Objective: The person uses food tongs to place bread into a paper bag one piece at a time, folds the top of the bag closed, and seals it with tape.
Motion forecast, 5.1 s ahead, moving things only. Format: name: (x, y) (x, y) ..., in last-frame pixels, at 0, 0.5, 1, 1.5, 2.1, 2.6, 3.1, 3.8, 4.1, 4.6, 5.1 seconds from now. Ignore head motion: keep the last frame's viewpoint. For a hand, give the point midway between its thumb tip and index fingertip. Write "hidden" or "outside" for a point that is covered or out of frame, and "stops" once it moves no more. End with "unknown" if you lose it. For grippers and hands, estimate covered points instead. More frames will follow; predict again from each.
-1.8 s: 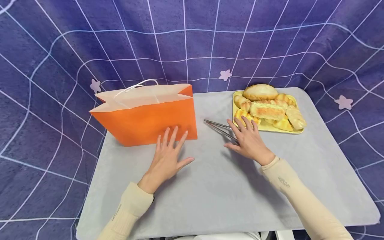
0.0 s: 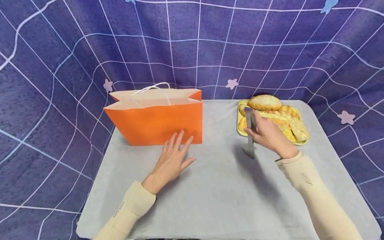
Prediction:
metal food tongs: (250, 132) (286, 118) (277, 132) (280, 145) (279, 160) (281, 141) (290, 125) (291, 119) (290, 120) (284, 122) (287, 116)
oblong bread with toasted topping: (272, 117) (272, 117) (272, 117) (272, 117) (272, 117) (272, 117) (272, 117) (272, 117) (272, 117) (264, 121) (261, 113)
left hand: (190, 148) (191, 149) (194, 149) (193, 132) (185, 110) (184, 115) (184, 118) (183, 119) stops
right hand: (244, 124) (285, 113) (282, 126) (286, 142) (288, 168) (287, 153) (305, 134) (298, 120) (299, 123) (296, 127) (300, 122)

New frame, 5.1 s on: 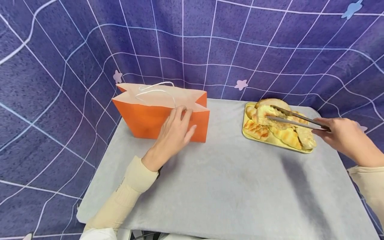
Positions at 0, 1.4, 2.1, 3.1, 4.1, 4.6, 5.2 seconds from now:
metal food tongs: (297, 121) (205, 90) (204, 100) (198, 103) (254, 78) (282, 103) (292, 137)
orange paper bag: (161, 117) (155, 119) (158, 120) (167, 118) (170, 116) stops
oblong bread with toasted topping: (271, 117) (169, 80) (178, 105) hidden hidden hidden hidden
right hand: (310, 129) (212, 97) (211, 104) (206, 100) (264, 86) (290, 110) (299, 143)

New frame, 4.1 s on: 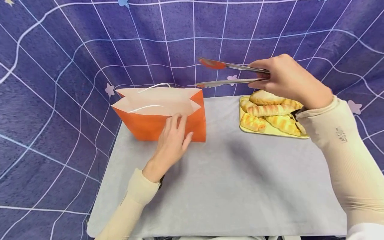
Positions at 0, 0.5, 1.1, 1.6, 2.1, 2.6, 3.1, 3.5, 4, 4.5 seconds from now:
metal food tongs: (235, 75) (269, 95) (285, 127) (280, 130) (278, 128) (278, 127) (284, 125) (283, 118) (254, 104) (211, 94)
bright yellow twisted bread: (253, 123) (253, 123) (253, 123) (253, 123) (253, 123) (254, 122) (255, 119) (249, 110) (213, 96) (173, 90)
right hand: (246, 81) (277, 101) (292, 132) (287, 134) (284, 134) (284, 133) (291, 130) (292, 124) (266, 110) (222, 92)

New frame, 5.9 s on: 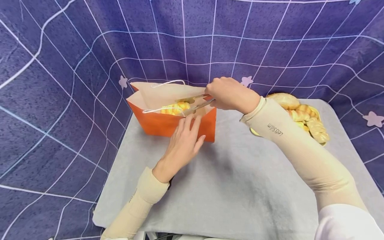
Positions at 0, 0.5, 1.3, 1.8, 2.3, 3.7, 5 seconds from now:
metal food tongs: (200, 105) (202, 104) (221, 94) (279, 89) (304, 112) (299, 118) (290, 101)
bright yellow twisted bread: (175, 109) (190, 111) stops
long striped bread roll: (288, 114) (288, 114) (288, 114) (288, 114) (288, 114) (288, 114) (273, 95)
right hand: (208, 101) (212, 101) (230, 94) (289, 96) (315, 117) (309, 122) (300, 105)

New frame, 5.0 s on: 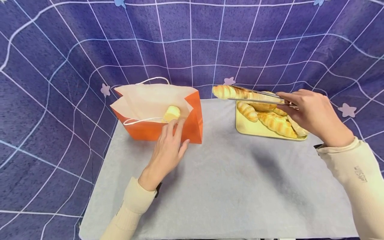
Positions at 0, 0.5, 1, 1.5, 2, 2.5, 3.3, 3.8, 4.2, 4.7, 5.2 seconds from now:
metal food tongs: (264, 99) (232, 94) (184, 92) (178, 104) (181, 108) (183, 108) (184, 108) (204, 96) (234, 90) (262, 101) (267, 113)
long striped bread roll: (247, 95) (193, 88) (147, 88) (149, 104) (156, 111) (169, 124) stops
right hand: (273, 102) (242, 96) (197, 94) (186, 102) (188, 105) (188, 107) (190, 106) (213, 96) (243, 94) (269, 107) (275, 120)

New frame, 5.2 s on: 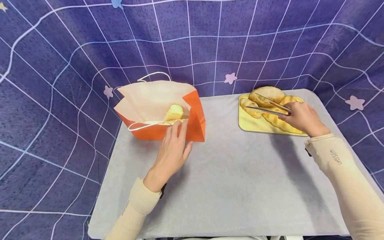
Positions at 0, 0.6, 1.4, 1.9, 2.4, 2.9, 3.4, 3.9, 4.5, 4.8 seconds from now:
metal food tongs: (270, 109) (270, 113) (267, 113) (267, 112) (269, 111) (260, 102) (223, 98) (185, 100) (182, 109) (179, 111)
small croissant-shaped roll: (250, 108) (250, 108) (250, 107) (250, 107) (249, 104) (232, 89) (184, 87) (149, 94) (155, 108) (157, 111)
right hand: (278, 116) (275, 119) (274, 119) (274, 119) (275, 118) (266, 109) (232, 104) (195, 103) (189, 109) (189, 111)

